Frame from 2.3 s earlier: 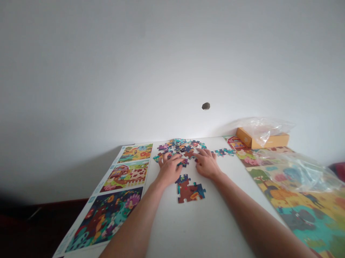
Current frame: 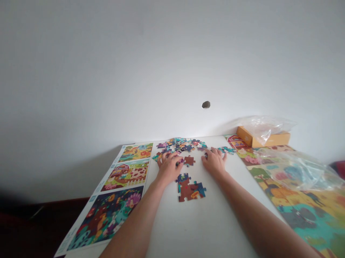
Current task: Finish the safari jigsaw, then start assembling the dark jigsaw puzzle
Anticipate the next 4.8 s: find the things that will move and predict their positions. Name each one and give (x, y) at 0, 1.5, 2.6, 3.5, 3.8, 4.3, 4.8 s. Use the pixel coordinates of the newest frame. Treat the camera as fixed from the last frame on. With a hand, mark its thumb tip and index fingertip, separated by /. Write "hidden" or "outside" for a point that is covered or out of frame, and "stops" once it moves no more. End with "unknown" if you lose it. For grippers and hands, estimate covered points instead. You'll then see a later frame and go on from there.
brown jigsaw piece: (189, 161) (189, 161) (191, 161) (186, 172) (185, 181) (187, 195) (186, 206)
left hand: (181, 163)/(183, 160) (173, 157)/(163, 152) (180, 164)/(179, 155) (179, 164)/(184, 159) (176, 173)/(185, 159) stops
right hand: (204, 156)/(204, 150) (199, 156)/(201, 152) (190, 167)/(190, 156) (185, 183)/(182, 163) (186, 193)/(184, 174) (190, 206)/(191, 190) (190, 212)/(188, 197)

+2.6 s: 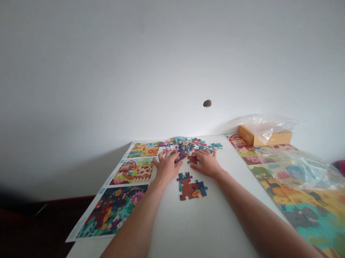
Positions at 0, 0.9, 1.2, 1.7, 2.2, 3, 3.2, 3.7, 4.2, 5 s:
brown jigsaw piece: (192, 159) (187, 170) (187, 178) (188, 191) (187, 201) (189, 206) (189, 208) stops
left hand: (182, 162)/(181, 153) (181, 161)/(186, 157) (178, 170)/(187, 157) stops
right hand: (192, 165)/(192, 155) (186, 179)/(183, 161) (187, 189)/(185, 171) (190, 201)/(192, 186) (190, 206)/(189, 193) (193, 211)/(186, 197) (193, 213)/(186, 199) (192, 214)/(187, 200) (192, 200)/(190, 203) (188, 190)/(187, 192)

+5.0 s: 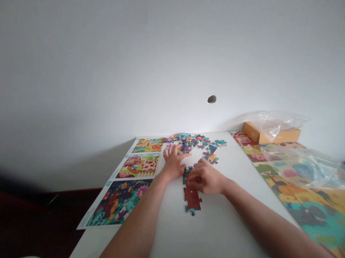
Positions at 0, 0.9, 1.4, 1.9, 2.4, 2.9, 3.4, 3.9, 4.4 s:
orange and blue jigsaw piece: (213, 158) (212, 156) (205, 155) (194, 155) (196, 157) stops
left hand: (182, 166)/(191, 155) (191, 170)/(191, 168) (187, 162)/(191, 156) (185, 157)/(185, 149) (186, 160)/(187, 151) (181, 157)/(181, 151) (188, 160)/(188, 152) (185, 159)/(188, 151) (187, 160)/(188, 156)
right hand: (191, 185)/(190, 186) (209, 158)/(209, 157) (203, 155)/(204, 153) (195, 161)/(190, 154) (196, 161)/(192, 152) (203, 155)/(202, 149) (199, 155)/(199, 147) (195, 160)/(193, 152) (196, 159)/(197, 155)

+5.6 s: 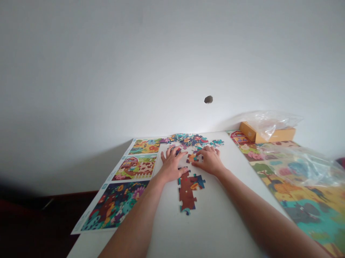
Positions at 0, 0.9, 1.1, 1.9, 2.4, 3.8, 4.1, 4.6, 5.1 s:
assembled dark jigsaw section: (188, 183) (183, 173) stops
brown jigsaw piece: (188, 204) (181, 191) stops
orange and blue jigsaw piece: (194, 158) (193, 173) (193, 179) (193, 185) stops
left hand: (185, 169)/(187, 154) (182, 165)/(184, 163) stops
right hand: (192, 163)/(197, 156) (195, 182)/(193, 170) (195, 188)/(194, 175) (195, 192)/(190, 180) (194, 193)/(188, 183) stops

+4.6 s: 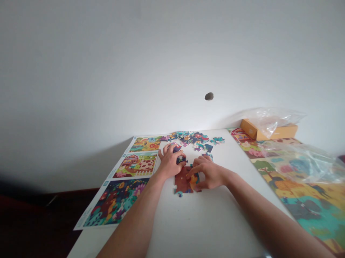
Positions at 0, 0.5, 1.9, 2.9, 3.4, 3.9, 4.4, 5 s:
assembled dark jigsaw section: (184, 171) (184, 170) (188, 177) stops
brown jigsaw piece: (181, 188) (181, 188) (187, 197) (188, 200) stops
orange and blue jigsaw piece: (195, 183) (194, 184) (200, 193) (201, 198) stops
teal and orange jigsaw piece: hidden hidden hidden (185, 155) (186, 155) (187, 157) (189, 157) (192, 155)
left hand: (183, 163)/(185, 159) (182, 163)/(185, 159) (188, 166)/(185, 164) (183, 159)/(185, 148) (183, 159)/(185, 149) (184, 158)/(185, 156) (180, 155)/(182, 153) (181, 155)/(184, 152)
right hand: (196, 191)/(187, 180) (195, 190)/(187, 180) (197, 161)/(196, 152) (193, 161)/(190, 155) (195, 157)/(196, 154) (194, 158)/(194, 151) (199, 153)/(199, 152) (194, 159)/(193, 155)

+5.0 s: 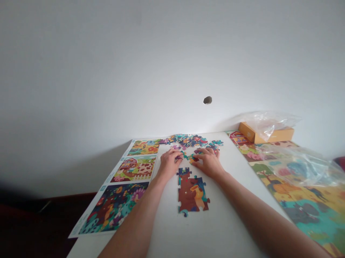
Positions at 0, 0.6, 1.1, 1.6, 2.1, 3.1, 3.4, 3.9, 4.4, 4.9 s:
teal and orange jigsaw piece: (191, 158) (196, 156) (201, 155) (201, 155) (201, 155) (195, 156) stops
dark blue jigsaw piece: hidden hidden hidden hidden hidden (205, 150) (207, 151) (212, 148) (211, 148) (209, 150)
left hand: (180, 159)/(183, 155) (177, 157)/(180, 152) (175, 157)/(179, 155) (185, 168)/(187, 169) (184, 162)/(185, 160) (181, 160)/(185, 157) stops
right hand: (193, 162)/(192, 158) (202, 155)/(199, 155) (204, 154)/(201, 153) (195, 171)/(194, 173) (202, 155)/(200, 152) (203, 154)/(202, 148) (209, 154)/(207, 150) (211, 150)/(211, 146) (210, 149)/(209, 147) (213, 147)/(210, 147)

